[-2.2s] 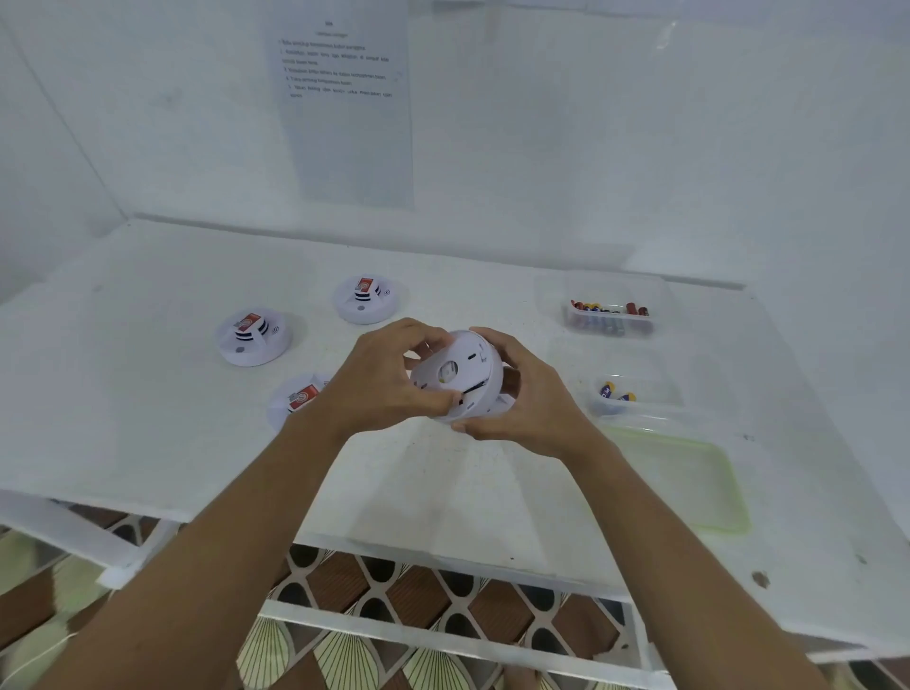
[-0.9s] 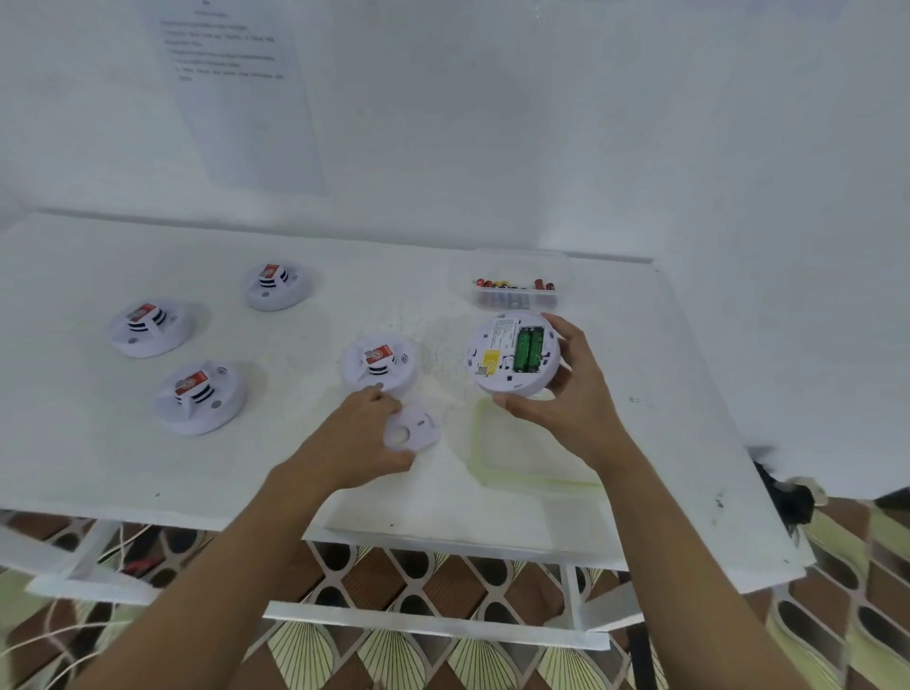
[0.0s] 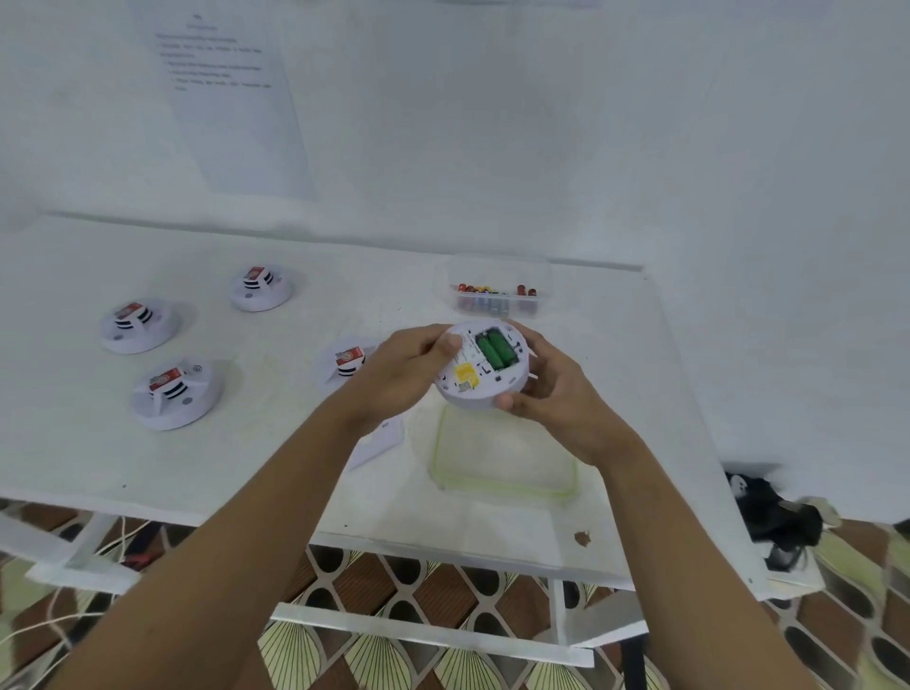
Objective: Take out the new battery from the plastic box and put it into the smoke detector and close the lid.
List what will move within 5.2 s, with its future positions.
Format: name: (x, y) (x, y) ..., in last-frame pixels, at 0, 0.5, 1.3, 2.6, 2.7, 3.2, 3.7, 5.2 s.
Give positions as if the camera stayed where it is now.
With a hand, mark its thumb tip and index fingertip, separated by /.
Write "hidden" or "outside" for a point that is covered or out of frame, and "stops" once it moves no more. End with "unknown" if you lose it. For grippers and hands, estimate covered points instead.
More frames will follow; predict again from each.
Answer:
white round smoke detector: (482, 361) (512, 332) (534, 332) (540, 316) (547, 319) (588, 317) (582, 315) (545, 325)
green AA battery: (502, 346) (499, 313) (513, 332) (517, 312) (519, 307) (498, 367) (482, 373) (483, 368)
green AA battery: (489, 351) (506, 322) (524, 330) (526, 315) (527, 316) (566, 308) (560, 308) (521, 323)
left hand: (459, 333)/(477, 338) (513, 343)/(492, 315) (506, 336)/(501, 306) (513, 296)/(507, 293) (507, 293)/(504, 288) (514, 361)/(517, 354) (490, 362)/(488, 354) (508, 337)/(521, 333)
right hand: (490, 404)/(495, 329) (551, 322)/(537, 310) (536, 384)/(537, 293) (529, 360)/(550, 281) (535, 362)/(560, 285) (566, 357)/(606, 288) (560, 357)/(601, 286) (531, 371)/(552, 293)

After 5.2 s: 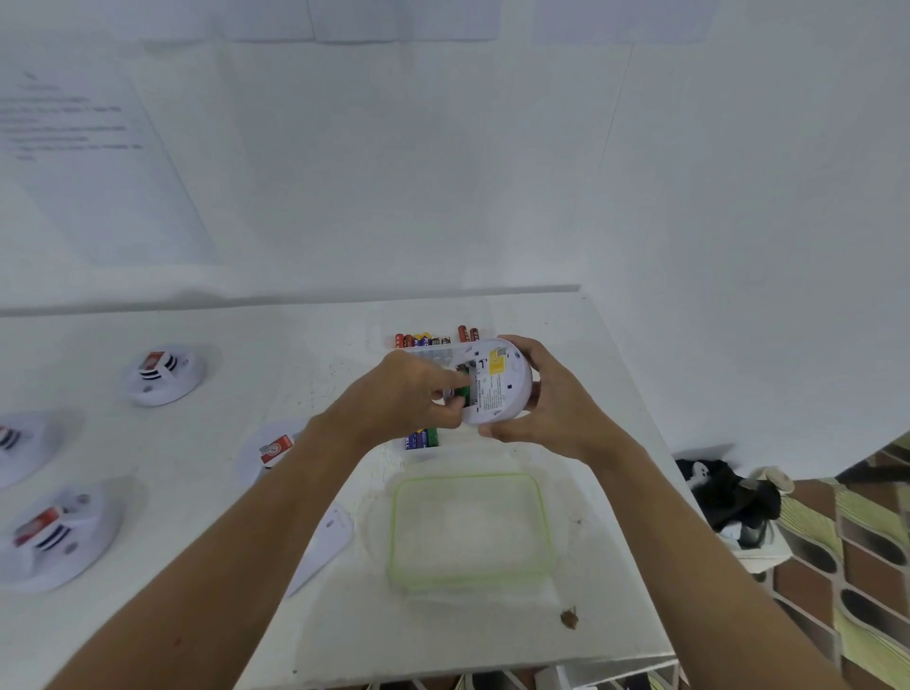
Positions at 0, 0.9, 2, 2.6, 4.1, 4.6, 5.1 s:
white round smoke detector: (491, 381) (515, 373) (505, 365) (500, 334) (497, 331) (499, 336) (501, 337)
green AA battery: (465, 387) (442, 374) (443, 430) stops
left hand: (453, 403)/(467, 395) (420, 351)/(445, 357) (454, 397)/(451, 388) (437, 326)/(437, 317) (489, 299)/(484, 302) (484, 308)/(480, 322) (481, 325)/(487, 329)
right hand: (484, 435)/(493, 345) (502, 422)/(525, 337) (493, 412)/(517, 333) (487, 374)/(517, 307) (485, 373)/(510, 307) (484, 376)/(511, 309) (487, 382)/(512, 311)

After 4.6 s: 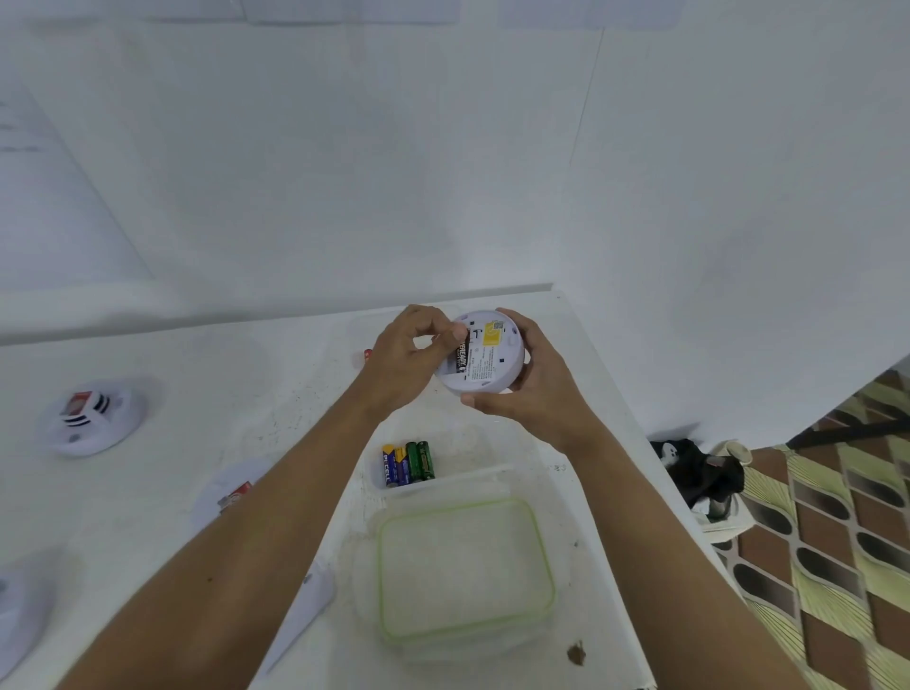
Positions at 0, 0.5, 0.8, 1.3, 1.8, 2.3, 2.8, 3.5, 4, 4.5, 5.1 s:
white round smoke detector: (481, 353) (483, 355) (488, 350) (522, 335) (507, 334) (492, 339) (489, 341) (474, 348) (477, 359) (480, 371) (464, 413)
black AA battery: (462, 353) (466, 358) (471, 351) (507, 333) (491, 333) (477, 337) (475, 340) (458, 344) (461, 356) (463, 369) (445, 413)
black AA battery: hidden hidden hidden hidden hidden (427, 314) (457, 332) (443, 347) (446, 355) (451, 370) (433, 414)
left hand: (464, 324)/(460, 339) (461, 342)/(468, 349) (453, 327)/(470, 329) (417, 345)/(412, 332) (414, 358)/(407, 356) (428, 298)/(426, 299) (446, 341)/(450, 331) (441, 361)/(448, 356) (441, 368)/(448, 366) (450, 389)/(455, 378) (392, 422)/(411, 412)
right hand: (468, 400)/(492, 322) (472, 406)/(493, 325) (477, 400)/(498, 319) (506, 377)/(535, 305) (493, 381)/(520, 305) (482, 385)/(507, 311) (477, 389)/(504, 314) (457, 397)/(489, 317) (459, 407)/(493, 326) (465, 423)/(496, 336) (461, 477)/(481, 375)

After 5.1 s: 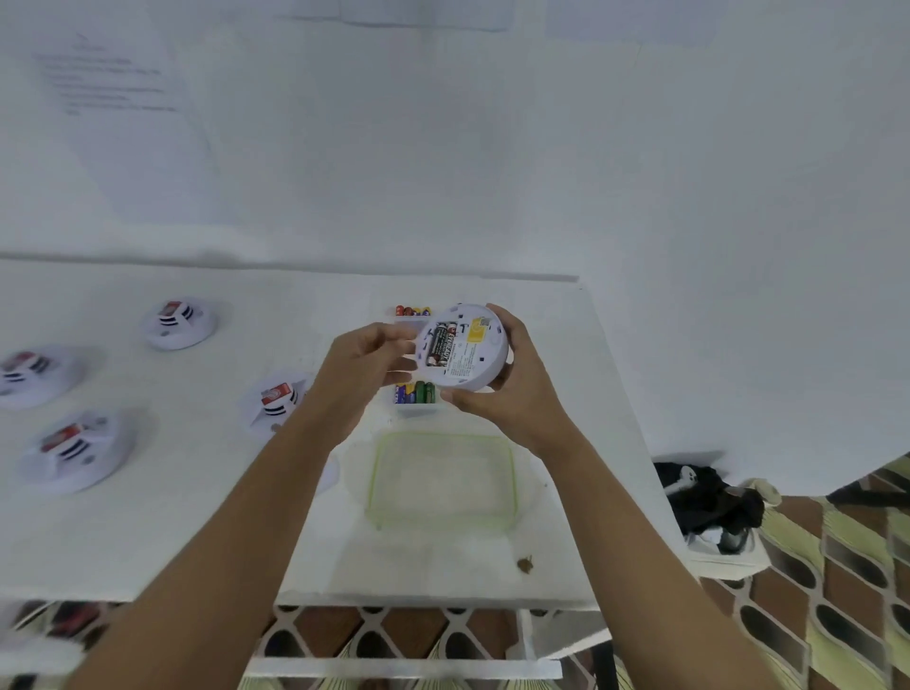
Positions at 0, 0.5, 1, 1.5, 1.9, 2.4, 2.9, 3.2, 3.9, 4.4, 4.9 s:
white round smoke detector: (462, 347) (386, 383) (332, 401) (258, 421) (250, 418) (245, 416) (254, 410) (251, 409) (237, 379) stops
white detector lid plate: (327, 474) (286, 482) (249, 480) (184, 424) (202, 420) (211, 416) (227, 408) (224, 404) hidden hidden hidden
black AA battery: (446, 344) (369, 380) (316, 397) hidden hidden hidden hidden hidden hidden hidden hidden
black AA battery: (437, 343) (357, 379) (304, 396) hidden hidden hidden hidden hidden hidden hidden hidden
left hand: (403, 344)/(420, 339) (323, 482)/(300, 440) (263, 504)/(259, 460) (205, 452)/(222, 389) (221, 448)/(233, 389) (224, 443)/(241, 382) (233, 431)/(261, 390) (200, 429)/(234, 398) (182, 373)/(209, 349) (222, 399)/(211, 329) (233, 413)/(216, 334)
right hand: (452, 398)/(482, 319) (372, 438)/(405, 354) (310, 456)/(356, 370) (245, 482)/(273, 384) (239, 480)/(262, 379) (237, 478)/(255, 378) (253, 461)/(261, 373) (238, 454)/(265, 373) (276, 379)/(276, 352) (254, 398)/(281, 341) (258, 426)/(276, 343)

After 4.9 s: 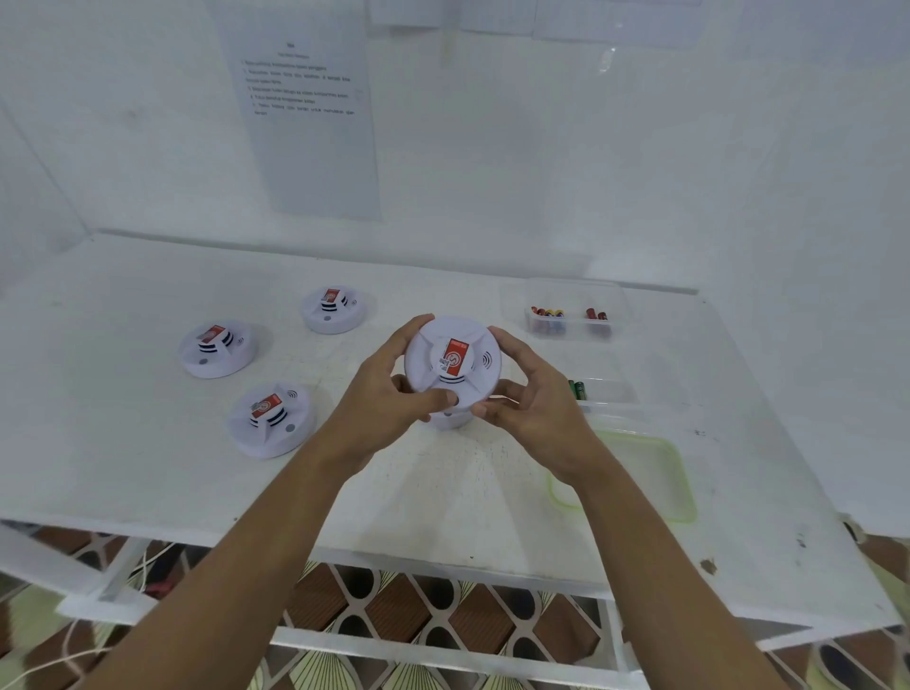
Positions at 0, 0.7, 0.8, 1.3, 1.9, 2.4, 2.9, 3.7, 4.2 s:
white round smoke detector: (452, 363) (454, 362) (454, 361) (446, 361) (424, 369) (426, 365) (451, 335) (465, 305) (463, 298)
left hand: (456, 394)/(437, 320) (456, 391)/(437, 319) (456, 391)/(437, 317) (447, 390)/(428, 317) (408, 389)/(397, 337) (411, 380)/(400, 330) (438, 350)/(419, 300) (453, 313)/(439, 280) (452, 305)/(440, 278)
right hand: (471, 409)/(484, 333) (472, 407)/(485, 328) (471, 406)/(486, 328) (463, 407)/(478, 329) (443, 411)/(462, 339) (444, 405)/(463, 336) (469, 358)/(481, 307) (479, 320)/(485, 282) (475, 311)/(479, 281)

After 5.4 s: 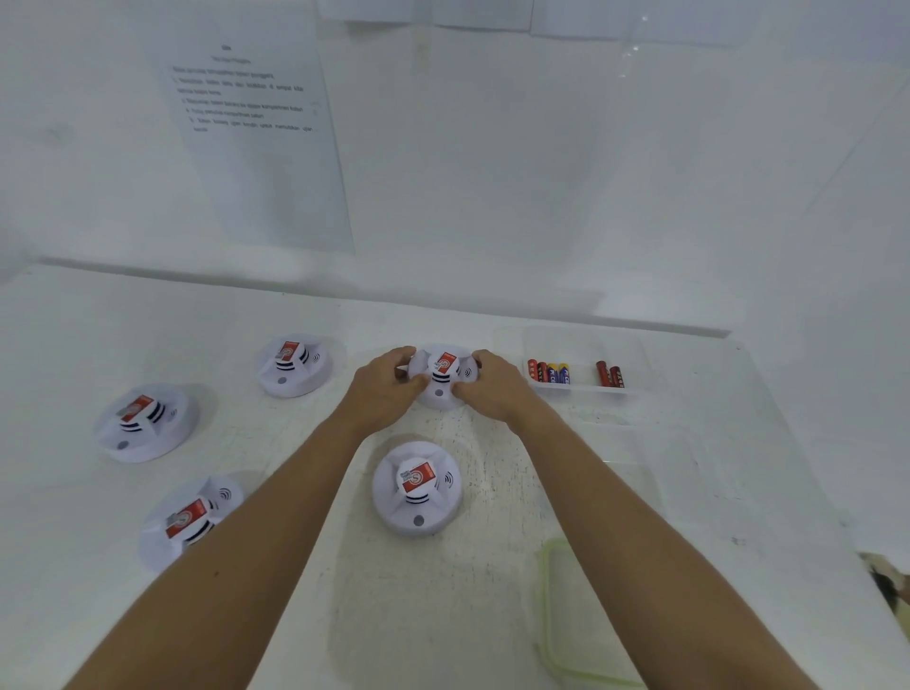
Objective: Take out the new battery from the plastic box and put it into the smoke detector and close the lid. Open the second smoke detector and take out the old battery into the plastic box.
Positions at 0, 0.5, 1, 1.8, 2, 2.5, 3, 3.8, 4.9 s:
white round smoke detector: (192, 524) (192, 524) (192, 530) (202, 506) (235, 500) (337, 471) (468, 494) (536, 509) (516, 494)
white detector lid plate: hidden hidden hidden hidden (213, 504) (330, 467) (466, 488) (527, 502) (491, 489)
left hand: (427, 374)/(417, 352) (355, 388)/(358, 367) (102, 520)/(99, 494) (124, 535)/(112, 504) (133, 515)/(161, 478) (291, 475)/(299, 457) (419, 466)/(443, 452) (528, 551)/(530, 454) (507, 536)/(482, 444)
right hand: (455, 389)/(465, 372) (384, 394)/(397, 345) (182, 560)/(212, 469) (160, 542)/(206, 479) (221, 492)/(230, 459) (388, 453)/(346, 435) (468, 584)/(500, 446) (544, 588)/(544, 448) (513, 569)/(527, 431)

